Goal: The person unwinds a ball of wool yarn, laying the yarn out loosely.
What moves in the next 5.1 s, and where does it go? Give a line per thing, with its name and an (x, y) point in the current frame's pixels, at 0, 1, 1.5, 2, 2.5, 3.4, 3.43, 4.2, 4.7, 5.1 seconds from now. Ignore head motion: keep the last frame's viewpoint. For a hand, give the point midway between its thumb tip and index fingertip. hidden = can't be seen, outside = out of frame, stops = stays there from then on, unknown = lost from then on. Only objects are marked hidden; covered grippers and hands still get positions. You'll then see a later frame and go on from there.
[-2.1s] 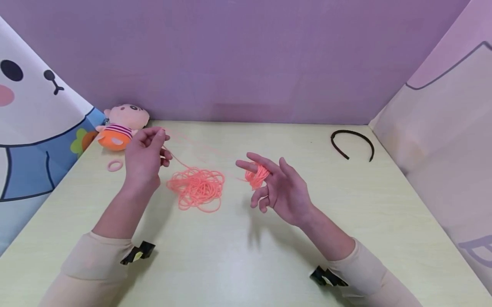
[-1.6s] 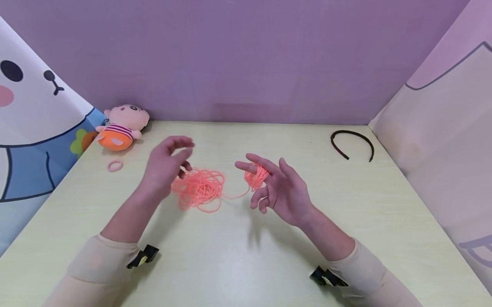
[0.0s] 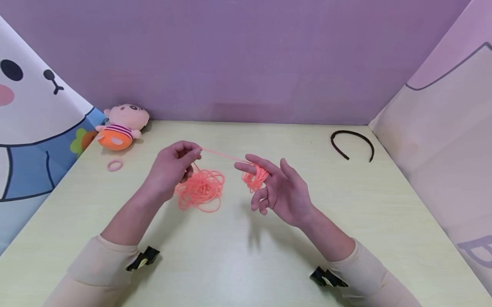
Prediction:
coral pink wool yarn: (256, 178) (257, 178) (252, 184) (249, 186) (247, 200) (259, 174) (260, 174) (261, 178) (254, 186) (252, 191)
left hand: (199, 151) (183, 141) (239, 185) (225, 178) (213, 159) (204, 148) (202, 146) (186, 141) (237, 190) (232, 190)
right hand: (261, 158) (261, 157) (258, 163) (255, 165) (241, 185) (262, 157) (262, 156) (260, 166) stops

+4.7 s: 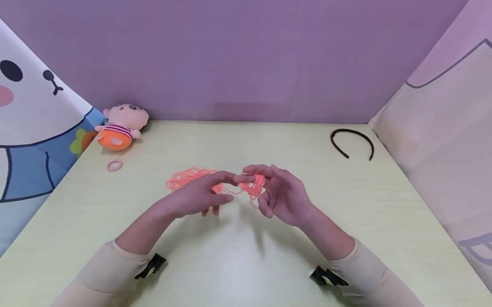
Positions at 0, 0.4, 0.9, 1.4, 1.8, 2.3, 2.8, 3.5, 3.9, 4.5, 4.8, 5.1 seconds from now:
coral pink wool yarn: (254, 185) (251, 189) (248, 194) (255, 178) (258, 177) (251, 183) (249, 186) (244, 195) (242, 189) (242, 188) (249, 178) (261, 181)
left hand: (237, 189) (232, 189) (215, 159) (200, 145) (189, 146) (236, 191) (222, 179) (218, 165) (220, 164) (222, 170) (219, 166) (209, 156)
right hand: (255, 169) (257, 167) (246, 175) (258, 158) (262, 158) (258, 162) (255, 166) (242, 177) (243, 171) (243, 172) (251, 164) (259, 163)

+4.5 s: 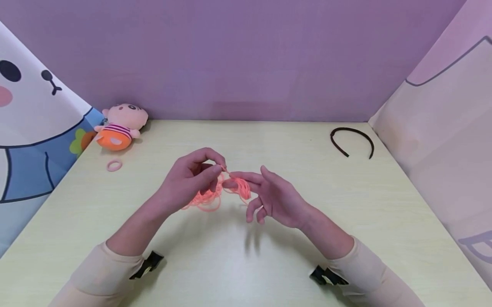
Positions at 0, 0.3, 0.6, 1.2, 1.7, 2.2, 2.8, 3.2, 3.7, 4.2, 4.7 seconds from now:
coral pink wool yarn: (241, 188) (249, 178) (260, 180) (262, 177) (253, 180) (248, 187) (249, 203) (247, 182) (246, 184) (247, 186) (254, 182)
left hand: (221, 170) (218, 166) (208, 156) (186, 140) (233, 186) (234, 191) (216, 162) (214, 158) (220, 163) (193, 140) (165, 128)
right hand: (243, 172) (251, 164) (259, 162) (263, 163) (257, 162) (255, 165) (243, 186) (248, 165) (247, 170) stops

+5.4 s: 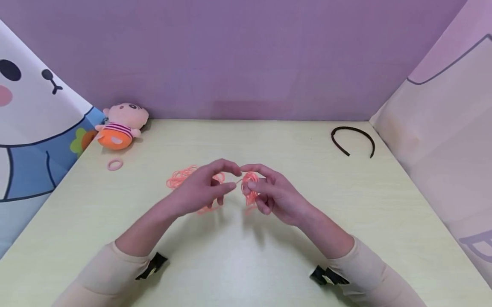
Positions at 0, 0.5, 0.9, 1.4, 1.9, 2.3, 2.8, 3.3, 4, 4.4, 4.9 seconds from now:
coral pink wool yarn: (251, 184) (248, 187) (247, 175) (241, 179) (251, 186) (249, 189) (252, 185) (247, 188) (247, 188) (245, 191) (247, 185)
left hand: (236, 179) (219, 168) (197, 151) (180, 143) (176, 144) (233, 178) (215, 164) (183, 146) (195, 153) (236, 185) (220, 169)

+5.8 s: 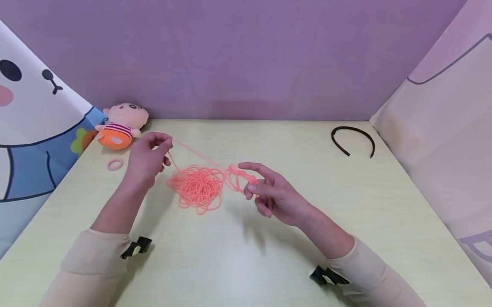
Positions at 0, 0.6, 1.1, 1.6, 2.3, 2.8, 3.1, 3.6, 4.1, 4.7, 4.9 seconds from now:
coral pink wool yarn: (242, 178) (247, 188) (244, 185) (241, 180) (249, 184) stops
left hand: (170, 139) (232, 184) (224, 184) (192, 155) (212, 163) (234, 188) (217, 168) (184, 150) (232, 179) (233, 183) (216, 169)

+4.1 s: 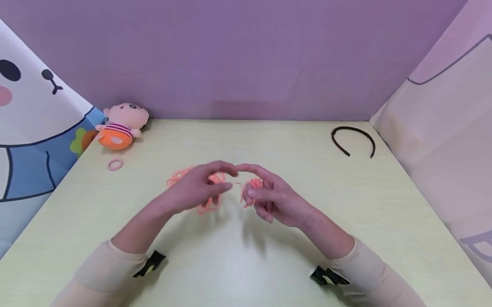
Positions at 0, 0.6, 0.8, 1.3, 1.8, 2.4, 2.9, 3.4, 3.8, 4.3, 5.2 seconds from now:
left hand: (232, 179) (233, 184) (217, 169) (181, 151) (218, 167) (218, 179) (195, 170) (231, 188) (232, 190) (206, 168) (237, 192)

